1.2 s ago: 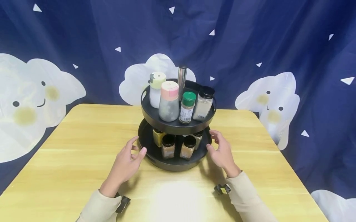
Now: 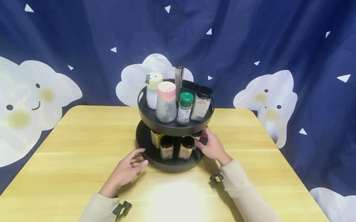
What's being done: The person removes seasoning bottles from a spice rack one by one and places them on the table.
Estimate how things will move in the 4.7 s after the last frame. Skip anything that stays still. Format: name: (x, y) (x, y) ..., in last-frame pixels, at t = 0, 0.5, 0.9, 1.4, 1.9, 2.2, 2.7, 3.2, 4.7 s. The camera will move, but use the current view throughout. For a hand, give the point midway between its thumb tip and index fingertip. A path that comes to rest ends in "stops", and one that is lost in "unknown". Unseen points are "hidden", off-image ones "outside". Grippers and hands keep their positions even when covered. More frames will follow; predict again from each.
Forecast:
right hand: (195, 136) (195, 137) (195, 137) (196, 137) (196, 137) (196, 137) (197, 136) (197, 135) (202, 132)

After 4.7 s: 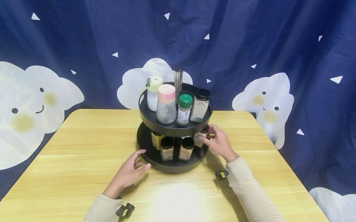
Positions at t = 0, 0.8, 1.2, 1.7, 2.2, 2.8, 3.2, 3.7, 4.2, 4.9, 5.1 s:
black-lidded jar of grey-green seasoning: (201, 136) (204, 133) (206, 132) (209, 130) (213, 129) (218, 129) (220, 130) (222, 133) (222, 136) (220, 140) (220, 141)
right hand: (201, 133) (205, 131) (207, 130) (211, 128) (215, 128) (220, 128) (223, 129) (225, 131) (224, 135) (223, 138) (222, 139)

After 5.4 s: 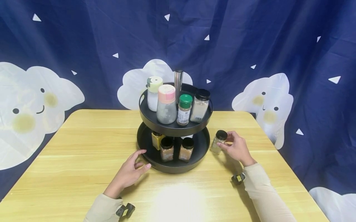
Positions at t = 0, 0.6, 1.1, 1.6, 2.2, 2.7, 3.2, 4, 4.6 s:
right hand: (221, 140) (221, 141) (221, 141) (222, 137) (224, 130) (212, 133) (200, 137) (188, 145) (186, 147)

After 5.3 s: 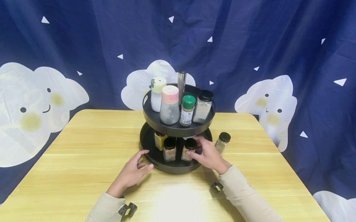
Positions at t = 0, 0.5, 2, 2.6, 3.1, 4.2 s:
black-lidded jar of tan seasoning: (189, 150) (189, 150) (190, 149) (192, 149) (193, 148) (196, 146)
right hand: (189, 147) (189, 147) (190, 146) (191, 145) (193, 144) (196, 142)

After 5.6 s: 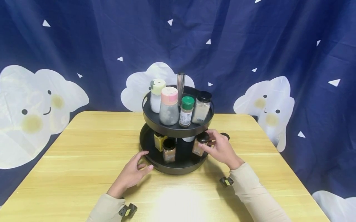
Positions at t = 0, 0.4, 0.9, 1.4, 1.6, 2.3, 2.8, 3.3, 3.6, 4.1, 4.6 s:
black-lidded jar of tan seasoning: (201, 144) (203, 143) (206, 142) (209, 141) (210, 140) (215, 140) (217, 142) (218, 144) (220, 146) (218, 149) (218, 151)
right hand: (201, 140) (203, 140) (207, 139) (211, 138) (212, 137) (217, 137) (219, 139) (221, 140) (223, 142) (222, 146) (220, 148)

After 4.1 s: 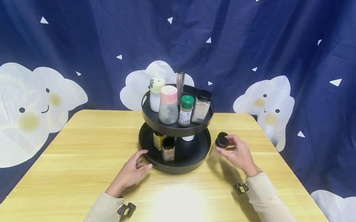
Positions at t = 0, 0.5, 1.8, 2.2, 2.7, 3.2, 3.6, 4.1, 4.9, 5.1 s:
right hand: (221, 145) (219, 147) (218, 150) (218, 149) (223, 144) (224, 140) (220, 139) (212, 137) (201, 137) (200, 137)

